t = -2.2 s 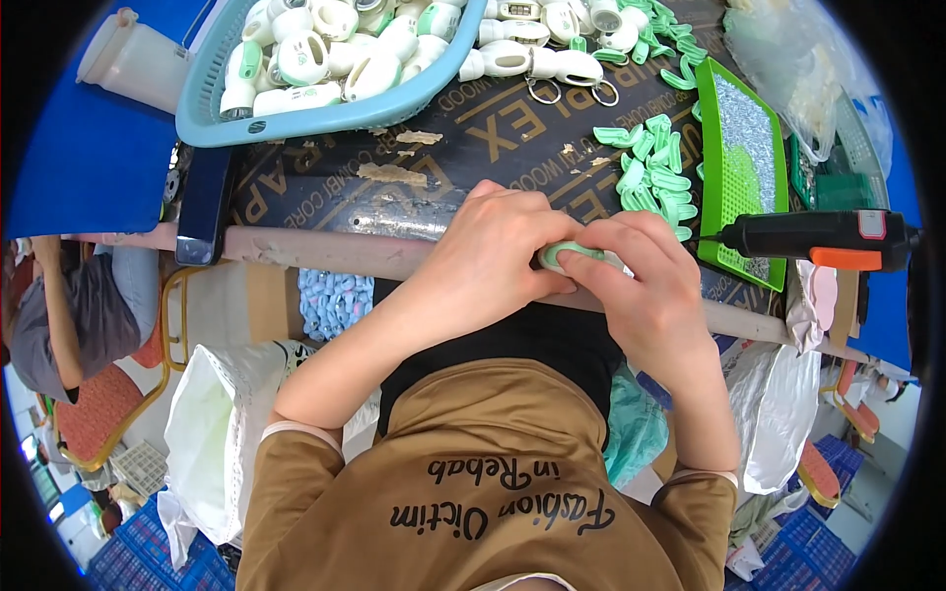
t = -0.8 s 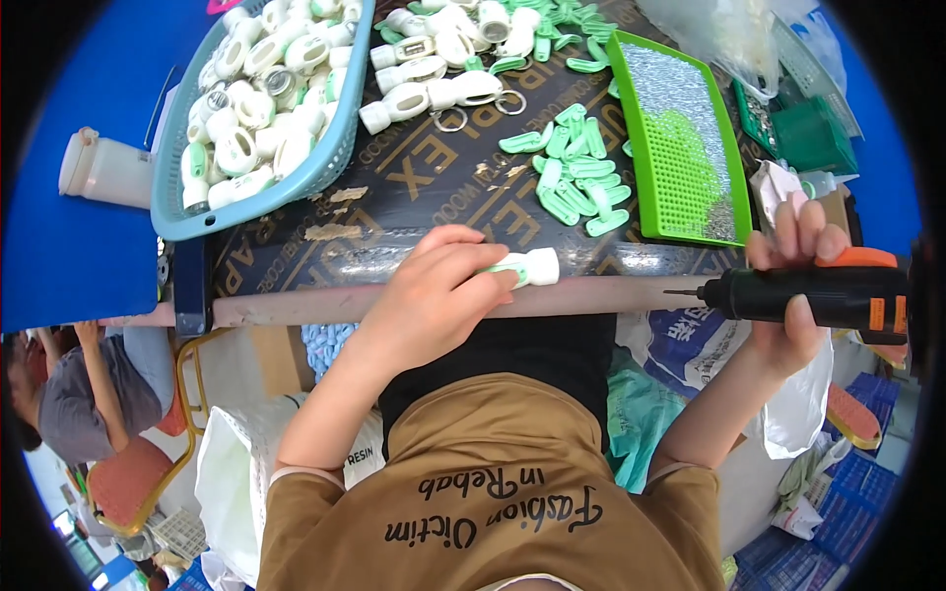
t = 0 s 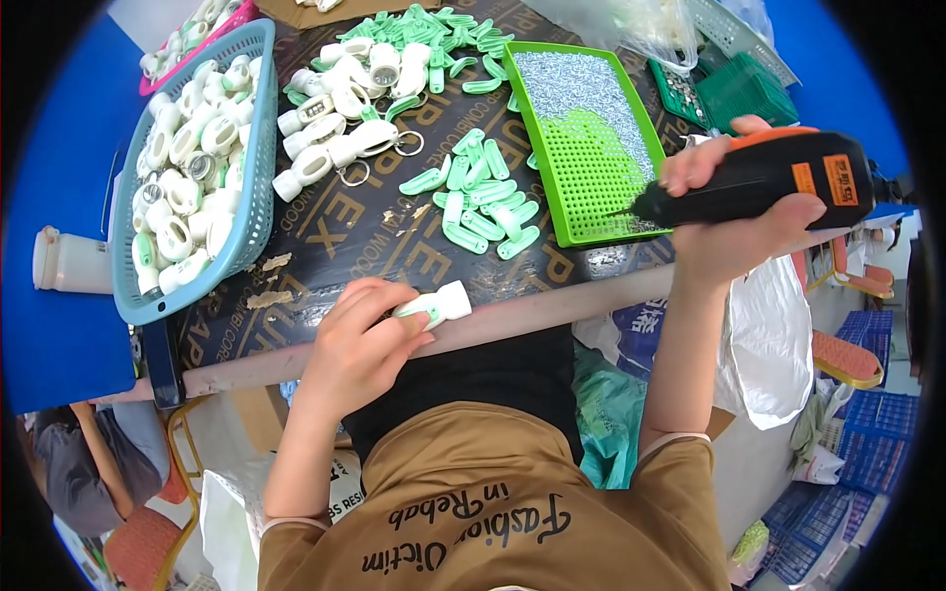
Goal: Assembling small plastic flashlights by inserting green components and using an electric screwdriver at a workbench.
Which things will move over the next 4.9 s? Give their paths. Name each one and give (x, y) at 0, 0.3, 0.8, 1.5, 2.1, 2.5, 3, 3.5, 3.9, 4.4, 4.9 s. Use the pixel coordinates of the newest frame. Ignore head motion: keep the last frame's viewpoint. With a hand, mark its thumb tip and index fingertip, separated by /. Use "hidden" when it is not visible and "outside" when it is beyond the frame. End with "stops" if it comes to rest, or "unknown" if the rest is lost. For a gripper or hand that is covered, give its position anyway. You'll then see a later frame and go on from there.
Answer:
black and orange electric screwdriver: (757, 180) (744, 167) (760, 184) (738, 219) (729, 223) (729, 218) (627, 302) (478, 313) (403, 330) (423, 328) (509, 302)
right hand: (825, 217)/(725, 117) (789, 206)/(678, 111) (811, 230)/(707, 131) (809, 343)/(724, 176) (802, 329)/(711, 173) (804, 302)/(713, 156) (830, 451)/(714, 176) (727, 495)/(503, 207) (637, 588)/(428, 214) (632, 562)/(427, 281) (738, 442)/(512, 177)

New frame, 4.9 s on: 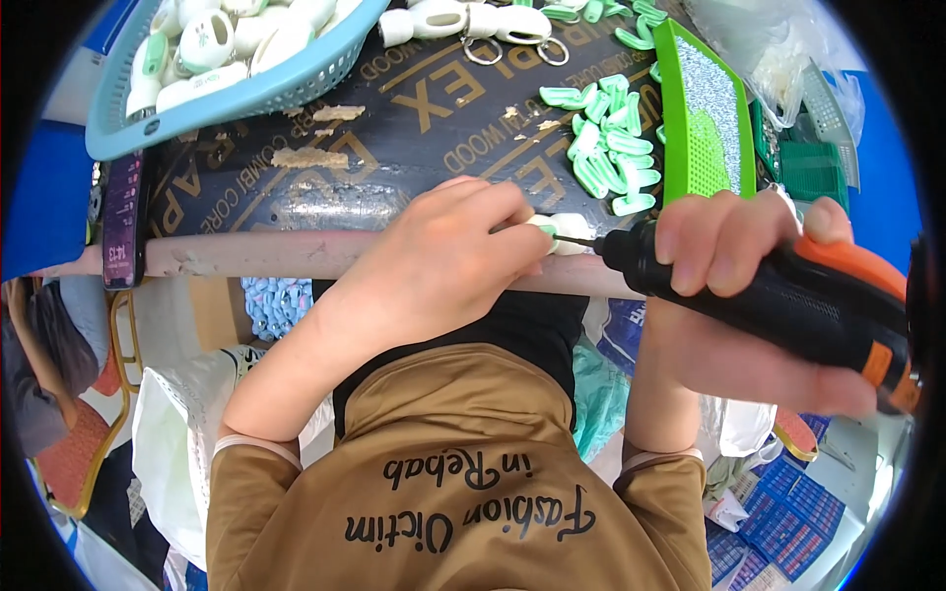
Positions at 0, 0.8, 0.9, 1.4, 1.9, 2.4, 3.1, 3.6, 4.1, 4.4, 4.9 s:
black and orange electric screwdriver: (769, 295) (802, 242) stops
white keychain flashlight with green cover: (553, 233) (590, 262) (600, 265) (447, 49) hidden hidden hidden hidden hidden hidden hidden
white keychain flashlight: (510, 24) (510, 24) (510, 24) (510, 24) hidden hidden (468, 134) (460, 138) (502, 237) (519, 236) (520, 240)
small green battery cover: hidden hidden hidden hidden hidden hidden (567, 227) (574, 253) (577, 257) (524, 241) (512, 240)
left hand: (522, 269)/(532, 246) (535, 218)/(591, 224) (533, 217)/(594, 229) (460, 109)/(438, 10) (522, 26)/(542, 20) (506, 51)/(524, 30) (415, 182)/(470, 149) (425, 174)/(441, 83) (473, 268)/(512, 203) (505, 263)/(520, 216) (510, 260)/(519, 217)
right hand: (840, 453)/(837, 210) (692, 282)/(685, 204) (669, 284)/(635, 190) (571, 284)/(576, 224) (526, 267)/(531, 246) (592, 224)/(594, 211) (577, 242)/(572, 216) (593, 274)/(586, 243) (590, 274)/(600, 251) (555, 264)/(548, 238) (542, 277)/(523, 237)

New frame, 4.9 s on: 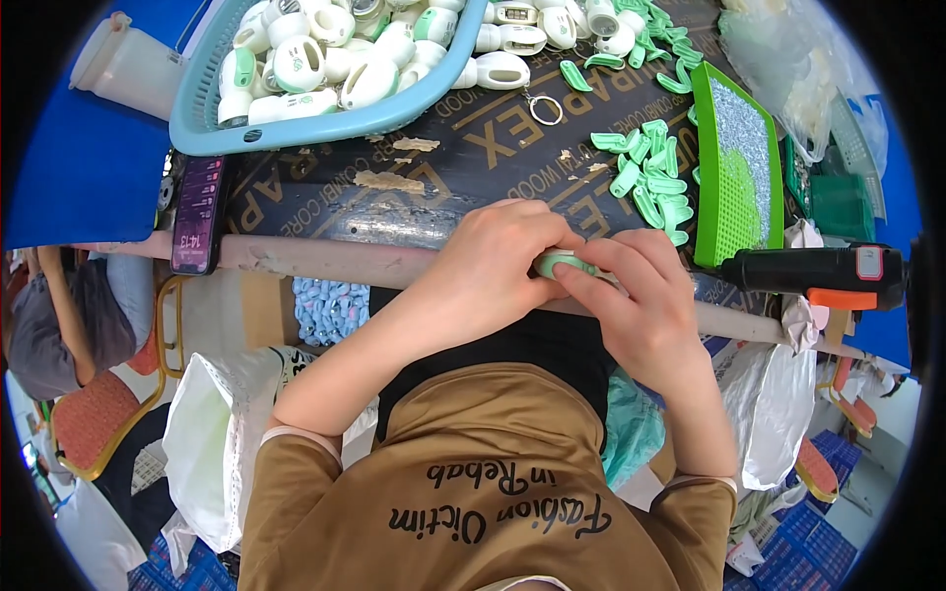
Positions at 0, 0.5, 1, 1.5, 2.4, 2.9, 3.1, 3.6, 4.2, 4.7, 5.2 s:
black and orange electric screwdriver: (813, 273) (813, 273) (810, 283) (857, 353) (836, 317) (834, 307) (833, 306) (829, 346) (771, 302) (766, 303) (746, 305)
white keychain flashlight: (569, 266) (582, 268) (589, 266) (585, 267) (587, 266) stops
small green battery cover: (562, 266) (570, 267) (577, 267) (562, 272) (557, 271) (560, 271) (561, 272) (584, 268) (587, 269) (587, 268) hidden
left hand: (559, 283)/(569, 247) (567, 287)/(568, 250) (561, 290)/(576, 270) (551, 296)/(564, 276) (547, 295)/(555, 274) unknown
right hand: (586, 300)/(571, 263) (753, 314)/(760, 309) (802, 311)/(807, 229) (882, 378)/(887, 303) (858, 366)/(841, 261) (859, 361)/(834, 254) (858, 355)/(830, 254) (886, 440)/(903, 315) (850, 482)/(824, 209) (851, 480)/(828, 216) (830, 493)/(801, 231)

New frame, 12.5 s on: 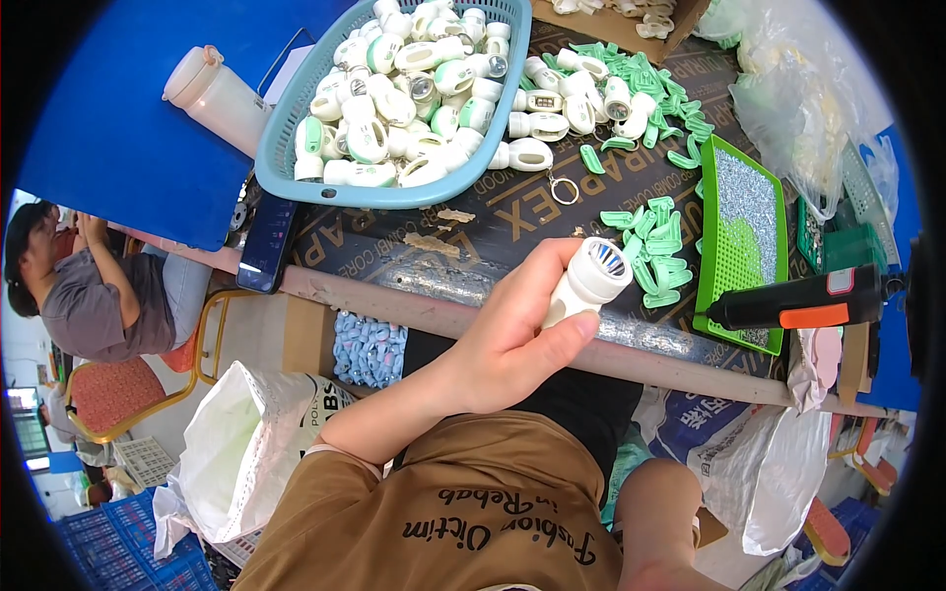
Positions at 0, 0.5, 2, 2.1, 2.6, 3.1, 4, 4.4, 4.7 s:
black and orange electric screwdriver: (798, 301) (798, 301) (798, 301) (798, 301) (798, 301) (798, 301) (798, 301) (824, 336) (856, 360)
white keychain flashlight: (616, 99) (616, 99) hidden hidden hidden (609, 295) (595, 327) stops
left hand: (588, 320)/(596, 258) (597, 334)/(607, 261) (610, 105)/(627, 99) (614, 94)/(620, 84) (639, 70)/(620, 47) (597, 312)/(602, 232) (571, 345)/(585, 310) stops

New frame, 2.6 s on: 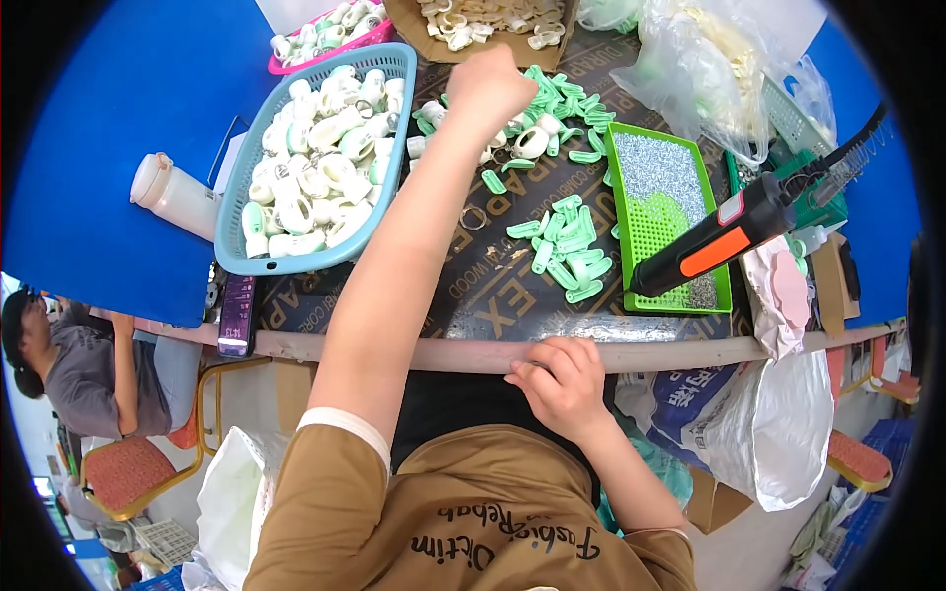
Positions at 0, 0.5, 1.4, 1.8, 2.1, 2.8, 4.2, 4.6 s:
black and orange electric screwdriver: (714, 241) (714, 241) (714, 241) (746, 273) (796, 284) (775, 272) (683, 329) (684, 336)
white keychain flashlight: hidden (503, 301) (517, 332) (518, 334) (517, 333) (517, 334) (526, 335) (517, 332)
left hand: (519, 83)/(500, 66) (496, 318)/(491, 247) (507, 354)/(510, 319) (507, 358)/(516, 317) (509, 356)/(514, 318) (506, 357)/(510, 320) (517, 359)/(522, 317) (524, 367)/(521, 308)
right hand: (511, 378)/(520, 371) (520, 331)/(536, 285) (709, 312)/(744, 268) (714, 307)/(745, 226) (789, 280)/(802, 221) (783, 243)/(775, 231) (847, 404)/(749, 214) (836, 444)/(747, 228)

